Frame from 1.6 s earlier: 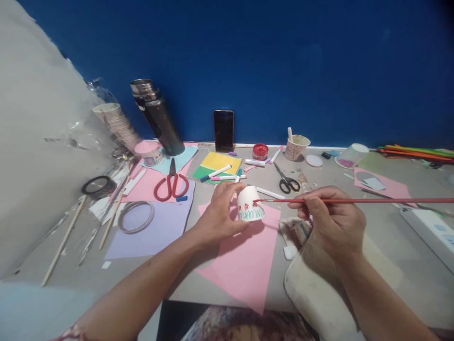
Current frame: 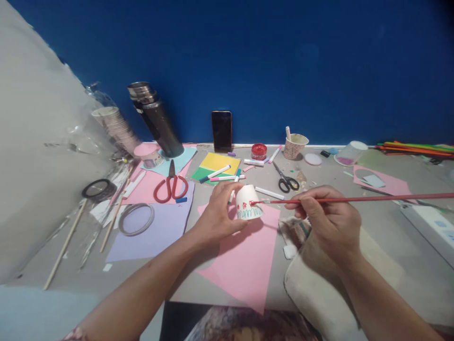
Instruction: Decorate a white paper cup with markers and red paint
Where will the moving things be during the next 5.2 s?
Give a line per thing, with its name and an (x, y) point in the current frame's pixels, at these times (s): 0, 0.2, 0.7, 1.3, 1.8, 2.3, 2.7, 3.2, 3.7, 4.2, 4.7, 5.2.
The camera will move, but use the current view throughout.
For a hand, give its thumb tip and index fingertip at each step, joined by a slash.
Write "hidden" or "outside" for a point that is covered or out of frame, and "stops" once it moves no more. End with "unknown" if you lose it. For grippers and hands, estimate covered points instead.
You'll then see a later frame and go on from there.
long red paintbrush: (352, 199) (360, 198) (362, 199) (361, 199) (361, 198) (363, 198) stops
right hand: (303, 194)/(300, 203) (322, 188)/(316, 198) (315, 193)/(309, 200) (314, 193)/(309, 201) (316, 190)/(310, 199) (320, 190)/(313, 201) (319, 188)/(313, 199) (316, 188)/(310, 200) (315, 190)/(309, 200) (318, 188)/(312, 198) stops

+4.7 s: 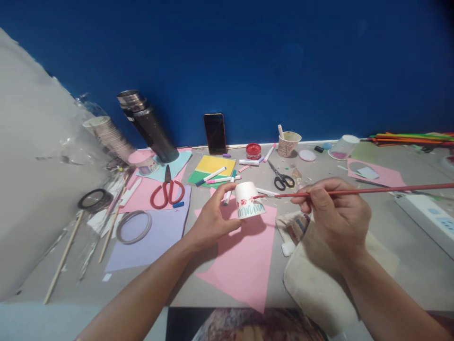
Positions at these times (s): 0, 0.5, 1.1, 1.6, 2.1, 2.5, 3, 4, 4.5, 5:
decorated white paper cup: (248, 200) (248, 199) (248, 200) (248, 200) (248, 201) (249, 201) (249, 200) (254, 211) (244, 202) (243, 201)
long red paintbrush: (353, 191) (353, 190) (353, 190) (353, 192) (351, 190) (355, 189) (356, 188) (281, 219) (344, 195) (335, 206)
left hand: (243, 220)/(239, 188) (243, 219)/(238, 188) (243, 219)/(238, 188) (242, 220)/(239, 189) (242, 222)/(239, 189) (242, 220)/(239, 188) (243, 219)/(239, 187) (251, 235)/(250, 189) (240, 221)/(241, 187) (240, 219)/(240, 185)
right hand: (312, 185)/(307, 196) (310, 184)/(306, 195) (307, 184)/(304, 196) (306, 186)/(303, 196) (301, 187)/(299, 198) (310, 183)/(307, 196) (309, 183)/(308, 194) (261, 231)/(261, 196) (326, 187)/(303, 189) (299, 205)/(290, 205)

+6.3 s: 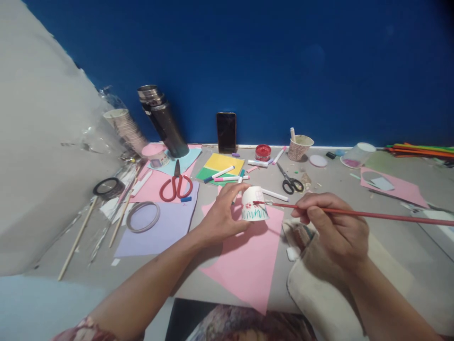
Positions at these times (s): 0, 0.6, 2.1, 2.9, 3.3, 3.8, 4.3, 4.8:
long red paintbrush: (354, 213) (357, 212) (358, 217) (367, 211) (366, 213) (368, 214) (370, 210) (369, 209)
right hand: (309, 208)/(301, 210) (317, 208)/(306, 209) (315, 212)/(304, 214) (333, 206)/(322, 210) (325, 208)/(315, 212) (329, 208)/(317, 212) (324, 204)/(311, 209) (321, 205)/(310, 211)

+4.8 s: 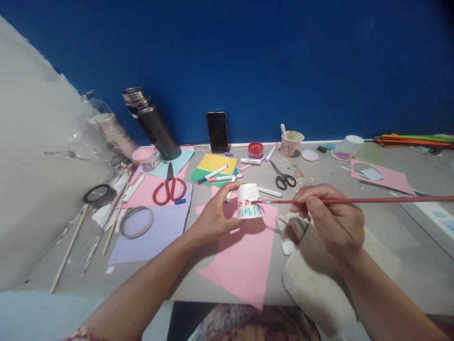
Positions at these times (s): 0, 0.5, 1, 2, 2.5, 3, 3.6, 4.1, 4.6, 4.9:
long red paintbrush: (353, 200) (357, 202) (357, 202) (359, 201) (358, 201) (356, 206) stops
right hand: (308, 199)/(298, 205) (315, 198)/(303, 203) (315, 198)/(302, 204) (317, 197)/(306, 204) (315, 197)/(303, 204) (316, 202)/(309, 203) (312, 206)/(304, 210) (314, 206)/(307, 211) (312, 205)/(304, 210) (311, 205)/(303, 208)

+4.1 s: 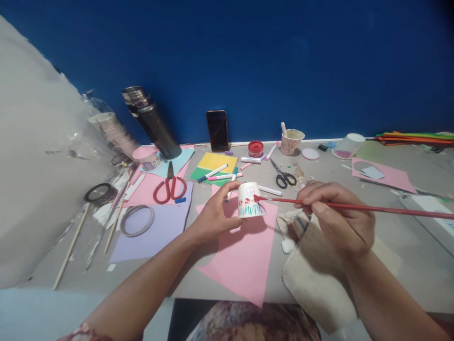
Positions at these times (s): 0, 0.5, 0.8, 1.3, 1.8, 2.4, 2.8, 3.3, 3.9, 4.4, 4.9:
decorated white paper cup: (250, 200) (250, 200) (250, 201) (250, 201) (250, 200) (237, 189) (238, 188) (250, 191) (241, 196) (247, 190) (244, 201)
long red paintbrush: (355, 207) (355, 206) (357, 206) (361, 205) (364, 203) (395, 183) (270, 193) (293, 194) (274, 204) (283, 201) (275, 210)
left hand: (244, 220)/(243, 186) (244, 220)/(243, 186) (245, 220)/(243, 185) (244, 220)/(243, 186) (243, 220)/(243, 186) (232, 202)/(231, 176) (235, 205)/(222, 165) (240, 219)/(229, 167) (237, 213)/(235, 182) (245, 217)/(233, 176) (245, 220)/(240, 181)
right hand: (313, 204)/(307, 209) (312, 203)/(303, 208) (311, 203)/(303, 206) (314, 201)/(306, 206) (320, 198)/(314, 203) (310, 166)/(295, 168) (246, 216)/(244, 169) (261, 214)/(255, 169) (251, 218)/(249, 173) (259, 214)/(254, 176) (252, 222)/(248, 182)

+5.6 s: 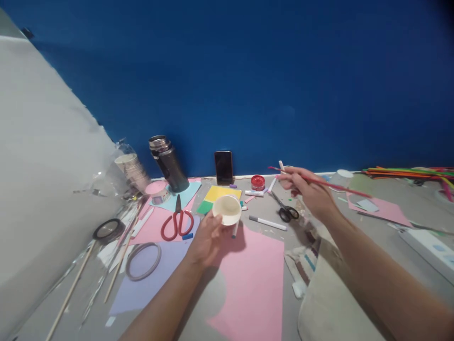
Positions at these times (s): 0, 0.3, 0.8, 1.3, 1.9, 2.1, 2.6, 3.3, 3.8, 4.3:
decorated white paper cup: (227, 210) (223, 209) (223, 210) (221, 208) (234, 217) (246, 220) (254, 228) (250, 224) (253, 229) (257, 232)
long red paintbrush: (319, 182) (286, 162) (278, 166) (261, 155) stops
left hand: (222, 212)/(226, 203) (212, 206)/(226, 205) (211, 205)/(225, 205) (207, 204)/(227, 207) (227, 216)/(232, 205) (246, 237)/(235, 205) (247, 241)/(251, 217) (242, 235)/(246, 215) (247, 239)/(254, 223) (258, 256)/(256, 223)
right hand: (291, 172)/(282, 171) (269, 165)/(268, 177) (267, 172)/(265, 176) (255, 162)/(257, 159) (255, 199)/(252, 183) (263, 236)/(259, 192) (264, 232)/(256, 207) (272, 216)/(268, 217) (271, 222)/(271, 222) (276, 220)/(277, 223)

